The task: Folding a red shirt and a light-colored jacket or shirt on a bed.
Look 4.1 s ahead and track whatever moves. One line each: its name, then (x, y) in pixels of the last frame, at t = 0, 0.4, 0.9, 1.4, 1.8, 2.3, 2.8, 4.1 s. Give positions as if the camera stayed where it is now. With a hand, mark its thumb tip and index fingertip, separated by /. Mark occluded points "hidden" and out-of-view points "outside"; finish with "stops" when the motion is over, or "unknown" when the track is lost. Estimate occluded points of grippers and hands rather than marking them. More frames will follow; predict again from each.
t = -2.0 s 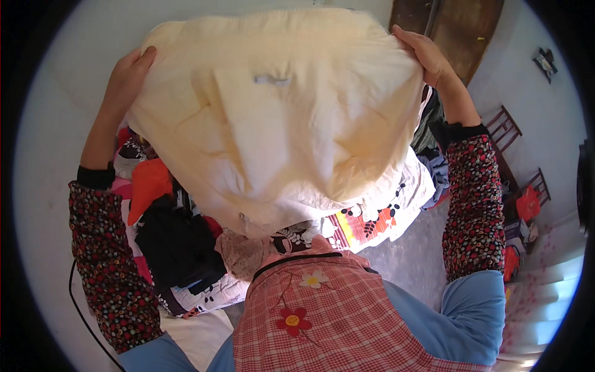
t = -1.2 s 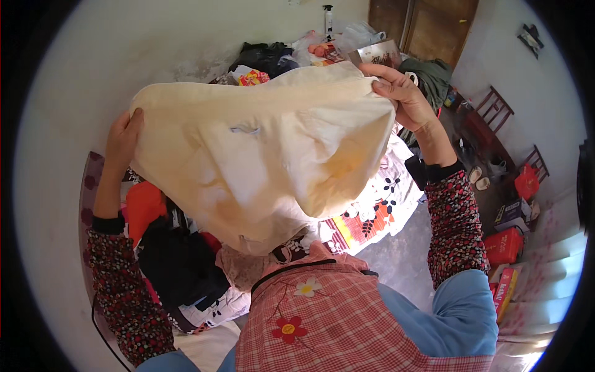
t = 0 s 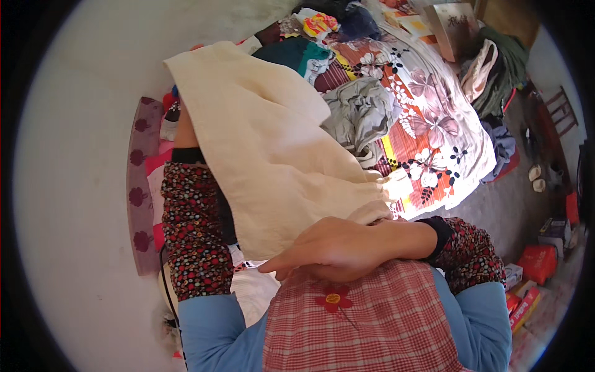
cream long-sleeved shirt: (270, 153) (270, 146) (272, 140) (273, 127) (317, 128) (337, 87) (345, 92) (409, 128)
left hand: (178, 62)/(192, 49) (171, 52)/(184, 35) (171, 32)/(183, 17) (174, 27)/(193, 12) (174, 35)/(185, 36) (191, 25)/(193, 28) (231, 30)/(233, 40) (357, 148)/(354, 122)
right hand: (312, 269)/(270, 268) (309, 270)/(272, 268) (308, 274)/(273, 269) (310, 271)/(273, 264) (389, 111)/(379, 97) (450, 21)/(442, 28) (455, 48)/(447, 55) (472, 112)/(460, 91)

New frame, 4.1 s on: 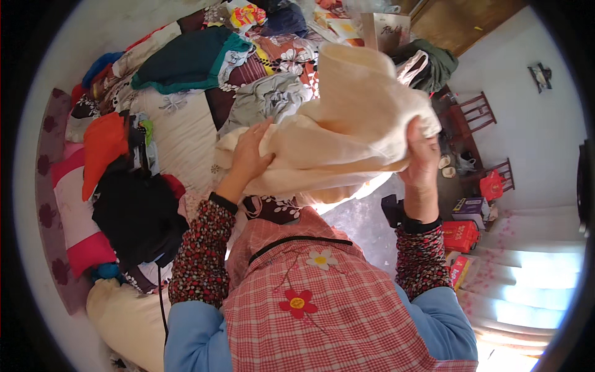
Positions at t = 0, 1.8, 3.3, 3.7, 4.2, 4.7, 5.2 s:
cream long-sleeved shirt: (335, 130) (294, 132) (290, 148) (290, 146) (295, 151) (296, 159) (298, 162)
left hand: (272, 150)/(271, 122) (198, 152)/(188, 147) (318, 242)/(317, 236) (320, 235)/(318, 233) (308, 218)/(307, 221) (305, 221)/(306, 224) (320, 226)/(320, 225)
right hand: (416, 122)/(404, 101) (359, 139)/(363, 135) (347, 214)/(343, 209) (360, 184)/(363, 185) (392, 154)/(392, 156) (329, 208)/(327, 210) (332, 218)/(330, 219)

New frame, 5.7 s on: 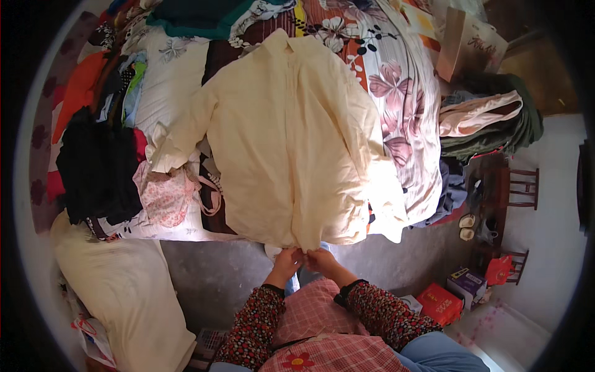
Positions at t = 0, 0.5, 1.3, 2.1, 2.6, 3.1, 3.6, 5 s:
cream long-sleeved shirt: (290, 139) (291, 135) (293, 139) (286, 131) (283, 126) (283, 126) (282, 119) (275, 128)
left hand: (299, 253)/(302, 246) (293, 246)/(293, 248) (348, 226)/(344, 218) (249, 217)/(258, 214) (193, 193)/(203, 188) (176, 176)/(191, 175) (181, 156)/(183, 147) (174, 148)/(171, 150)
right hand: (308, 250)/(305, 253) (382, 223)/(387, 226) (348, 226)/(338, 225) (369, 147)/(349, 139) (364, 120)/(351, 113) (385, 142)/(368, 126) (371, 130)/(364, 125) (356, 129)/(350, 129)

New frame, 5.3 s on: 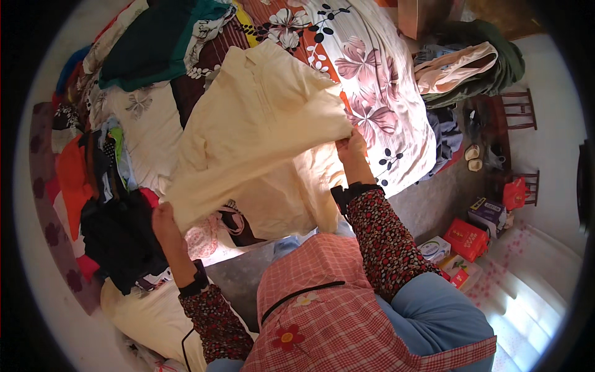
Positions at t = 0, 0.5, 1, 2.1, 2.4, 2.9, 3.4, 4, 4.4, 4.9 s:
cream long-sleeved shirt: (265, 139) (268, 138) (266, 142) (275, 139) (274, 139) (281, 136) (277, 142) (288, 135) (286, 138) (277, 137)
left hand: (165, 203)/(168, 203) (199, 240)/(203, 227) (192, 276)/(190, 256) (257, 191)/(252, 183) (213, 168)/(212, 163) (209, 137)/(205, 135) (203, 186)/(201, 186) (164, 206)/(166, 199) (167, 196)/(177, 195) (157, 173)/(159, 167)
right hand: (353, 127)/(346, 123) (344, 140)/(338, 131) (305, 122)/(304, 113) (348, 87)/(338, 76) (340, 84)/(333, 70) (339, 109)/(341, 105) (273, 145)/(267, 133) (247, 157)/(238, 141) (246, 159)/(236, 142) (234, 163)/(227, 150)

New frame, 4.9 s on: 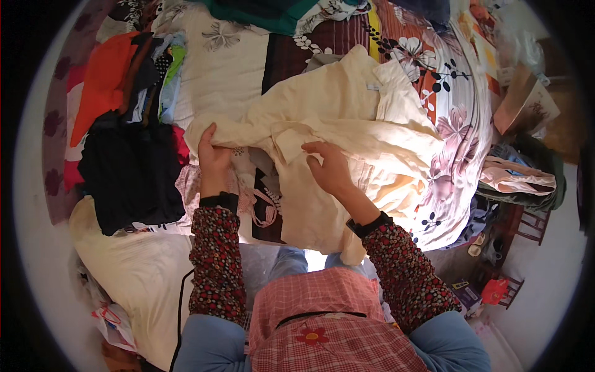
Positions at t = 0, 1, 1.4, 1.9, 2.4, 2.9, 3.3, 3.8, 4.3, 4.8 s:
cream long-sleeved shirt: (344, 149) (345, 162) (354, 177) (354, 200) (357, 194) (370, 179) (369, 162) (357, 161) (351, 162) (366, 160)
left hand: (215, 122)/(217, 115) (219, 183)/(226, 162) (171, 198)/(161, 178) (153, 222)/(131, 188) (181, 207)/(174, 180) (366, 207)/(368, 166) (295, 182)/(280, 162) (296, 205)/(277, 195) (296, 241)/(291, 235) (286, 205)/(293, 201)
right hand: (313, 160)/(311, 143) (272, 146)/(261, 145) (266, 142)/(257, 126) (197, 186)/(169, 157) (195, 172)/(200, 95) (438, 143)/(433, 129) (446, 167)/(452, 168) (403, 166)/(409, 152) (387, 243)/(388, 238) (418, 219)/(409, 215)

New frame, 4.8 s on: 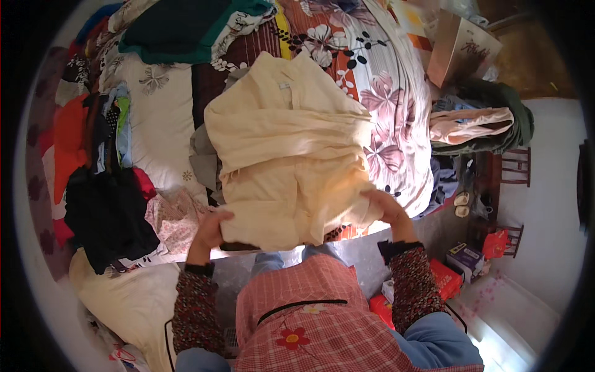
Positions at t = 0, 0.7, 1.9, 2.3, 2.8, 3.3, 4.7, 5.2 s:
cream long-sleeved shirt: (291, 153) (286, 112) (234, 120) (239, 122) (251, 124) (248, 121) (143, 242) (101, 214)
left hand: (230, 214)/(238, 209) (201, 142)/(193, 145) (218, 161)/(222, 158) (198, 165)/(217, 163) (229, 174)/(232, 177) (239, 170)/(236, 163) (138, 261)/(167, 257) (81, 203)/(86, 180)
right hand: (363, 194)/(355, 193) (379, 127)/(389, 127) (223, 180)/(218, 163) (281, 163)/(298, 138) (307, 156)/(308, 149) (282, 143)/(285, 141) (174, 259)/(175, 258) (103, 219)/(104, 216)

